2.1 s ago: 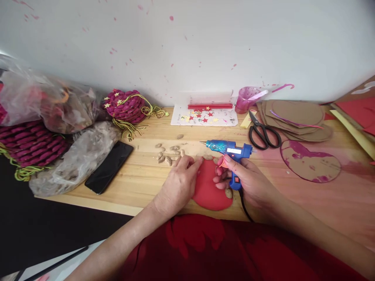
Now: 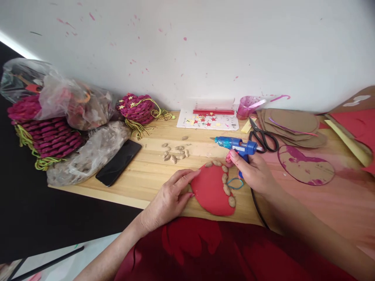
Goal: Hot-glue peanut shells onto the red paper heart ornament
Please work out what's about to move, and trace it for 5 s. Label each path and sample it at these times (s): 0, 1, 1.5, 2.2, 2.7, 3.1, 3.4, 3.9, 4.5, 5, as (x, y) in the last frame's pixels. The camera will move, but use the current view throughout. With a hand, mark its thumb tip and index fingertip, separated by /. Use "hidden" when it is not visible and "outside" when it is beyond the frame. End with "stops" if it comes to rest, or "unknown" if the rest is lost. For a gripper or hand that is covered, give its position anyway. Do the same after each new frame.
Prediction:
blue hot glue gun: (237, 147) (246, 143) (243, 144) (243, 146) (243, 146) (243, 146) (242, 147) (242, 147) (237, 151) (233, 164)
left hand: (189, 191)/(200, 172) (181, 179)/(190, 170) (167, 159)/(172, 153) (179, 156)/(180, 158) (178, 157)/(184, 158) (184, 160)/(182, 162) (180, 159)/(182, 160) (183, 160)/(184, 164) (184, 161)/(186, 163) (193, 159)/(189, 162)
right hand: (229, 151)/(228, 160) (237, 145)/(233, 155) (234, 147)/(231, 158) (233, 149)/(229, 161) (235, 149)/(229, 161) (234, 149)/(230, 161) (233, 150)/(229, 161) (234, 151)/(228, 162) (231, 155)/(225, 166) (230, 171)/(230, 184)

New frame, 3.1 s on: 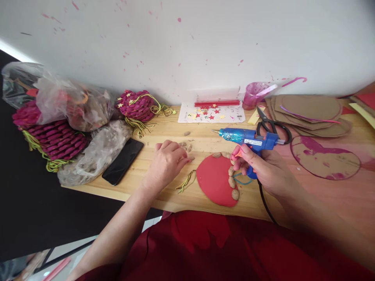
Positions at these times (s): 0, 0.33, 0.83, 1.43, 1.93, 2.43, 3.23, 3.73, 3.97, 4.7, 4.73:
blue hot glue gun: (250, 140) (249, 141) (249, 141) (244, 146) (239, 160) (240, 158) stops
left hand: (187, 157)/(185, 159) (183, 156)/(185, 157) (186, 157)/(187, 160) (187, 158)/(189, 160) (194, 157)/(191, 159) stops
right hand: (240, 145)/(235, 157) (239, 145)/(235, 157) (239, 146)/(234, 158) (236, 151)/(231, 162) (235, 169)/(236, 182) (234, 166)/(231, 178) (233, 167)/(234, 180) stops

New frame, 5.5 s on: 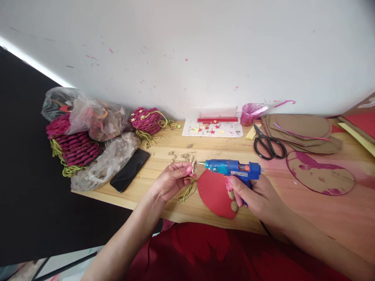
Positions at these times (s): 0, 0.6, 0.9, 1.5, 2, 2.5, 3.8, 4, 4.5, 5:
blue hot glue gun: (234, 169) (233, 173) (231, 175) (231, 175) (231, 175) (230, 175) (231, 174) (232, 172) (241, 157) (239, 158)
peanut shell: (195, 166) (192, 164) (193, 163) (193, 163) (193, 163) (192, 163) (192, 164) (191, 164) (206, 171) (210, 169)
left hand: (194, 169)/(191, 172) (192, 167)/(189, 169) (192, 168)/(188, 169) (192, 167)/(189, 167) (192, 167)/(189, 168) (191, 166)/(187, 168) (192, 168)/(188, 171) (192, 168)/(188, 170) (204, 171)/(206, 171) (202, 170)/(205, 173)
right hand: (228, 176)/(233, 192) (227, 179)/(231, 193) (226, 182)/(232, 194) (225, 182)/(232, 196) (225, 183)/(232, 196) (225, 183)/(232, 197) (225, 181)/(233, 196) (226, 178)/(233, 193) (239, 155)/(230, 168) (233, 157)/(228, 170)

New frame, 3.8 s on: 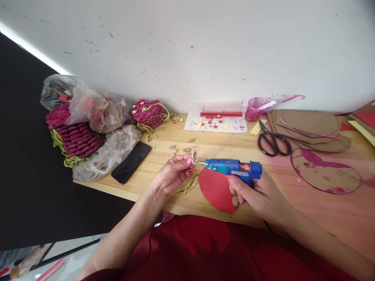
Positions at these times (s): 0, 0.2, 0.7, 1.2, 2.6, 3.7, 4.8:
blue hot glue gun: (235, 169) (236, 167) (246, 153) (244, 154) stops
peanut shell: (195, 158) (194, 158) (208, 166) (212, 164) stops
left hand: (195, 162)/(190, 165) (195, 162)/(190, 164) (206, 166)/(208, 166) (204, 165)/(207, 167) (204, 166)/(209, 162) (206, 164)/(208, 167) (206, 165)/(209, 166)
right hand: (228, 176)/(236, 191) (229, 173)/(235, 188) (244, 150)/(234, 164) (237, 152)/(231, 165) stops

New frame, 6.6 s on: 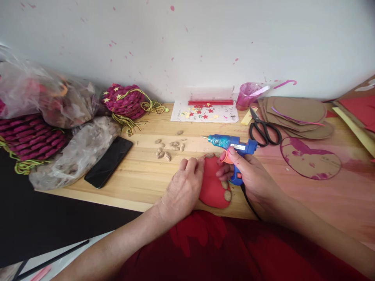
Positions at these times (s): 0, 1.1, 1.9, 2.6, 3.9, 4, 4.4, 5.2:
peanut shell piece: hidden hidden hidden (165, 162) (129, 145) hidden hidden hidden
left hand: (192, 176)/(204, 158) (196, 175)/(203, 159) (195, 174)/(203, 159) (163, 164)/(167, 162) (123, 156)/(127, 145) (105, 152)/(103, 139) (166, 150)/(170, 148) (170, 152)/(170, 154)

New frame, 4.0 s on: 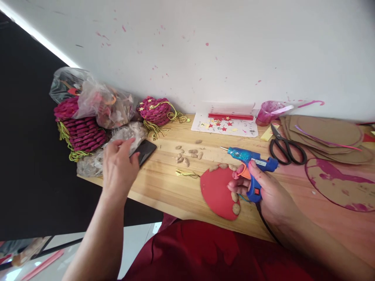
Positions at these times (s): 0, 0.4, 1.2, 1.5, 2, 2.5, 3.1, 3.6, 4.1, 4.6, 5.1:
peanut shell: hidden hidden hidden (198, 166) (207, 173) stops
left hand: (137, 152)/(137, 141) (186, 156)/(190, 155) (189, 158)/(188, 160) (194, 165)/(193, 167) (203, 173)/(201, 177) (195, 167)/(198, 170) (196, 167)/(199, 171) (198, 168)/(201, 172) (198, 165)/(197, 171) (200, 170)/(202, 171) (203, 172)/(202, 174)

